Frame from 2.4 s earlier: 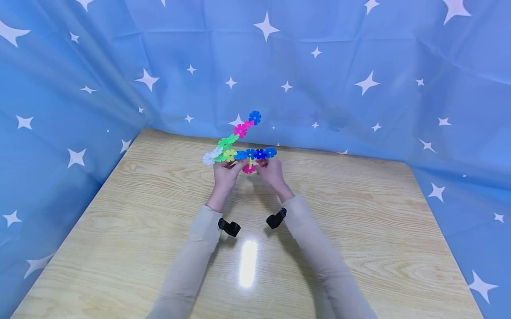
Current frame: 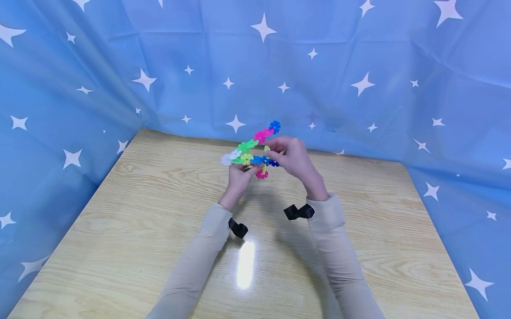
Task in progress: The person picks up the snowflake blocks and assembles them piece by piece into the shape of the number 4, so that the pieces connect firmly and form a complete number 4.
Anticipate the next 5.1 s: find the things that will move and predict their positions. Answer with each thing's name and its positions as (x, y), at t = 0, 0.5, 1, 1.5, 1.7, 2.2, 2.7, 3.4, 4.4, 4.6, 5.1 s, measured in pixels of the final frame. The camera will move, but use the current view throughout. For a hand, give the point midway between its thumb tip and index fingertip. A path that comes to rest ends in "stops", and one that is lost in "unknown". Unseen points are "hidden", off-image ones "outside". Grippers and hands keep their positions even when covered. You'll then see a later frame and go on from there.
dark green snowflake block: hidden hidden hidden hidden hidden hidden hidden (270, 153) (270, 143) stops
right hand: (271, 150) (271, 155) (274, 148) (269, 153) (259, 161) (251, 170) unknown

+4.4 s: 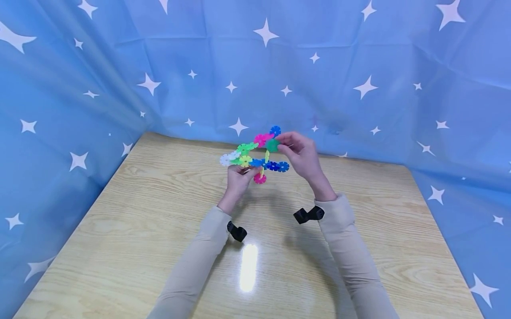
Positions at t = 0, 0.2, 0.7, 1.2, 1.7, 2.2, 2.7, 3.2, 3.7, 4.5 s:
right hand: (284, 143) (282, 144) (279, 148) (277, 153) (278, 148) (282, 144) (281, 142) (280, 145) (278, 149) (281, 145)

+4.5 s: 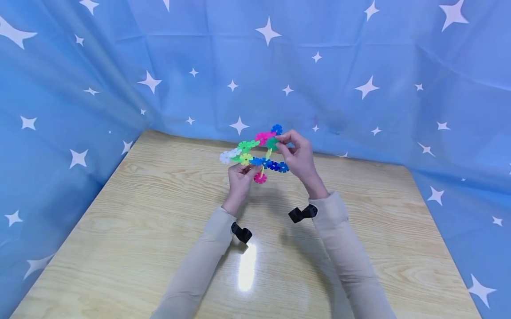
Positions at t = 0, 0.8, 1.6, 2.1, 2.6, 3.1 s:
multicolored snowflake block assembly: (256, 160) (256, 161) (255, 159) (259, 159) (268, 172) (271, 180)
yellow snowflake block: (268, 154) (268, 156) (265, 152) (268, 152) (277, 165) (280, 174)
dark green snowflake block: (272, 144) (270, 146) (266, 142) (268, 141) (277, 156) (282, 165)
left hand: (261, 173) (265, 171) (267, 161) (267, 168) (256, 154) (269, 167)
right hand: (282, 144) (281, 148) (287, 155) (293, 161) (301, 174) (302, 185)

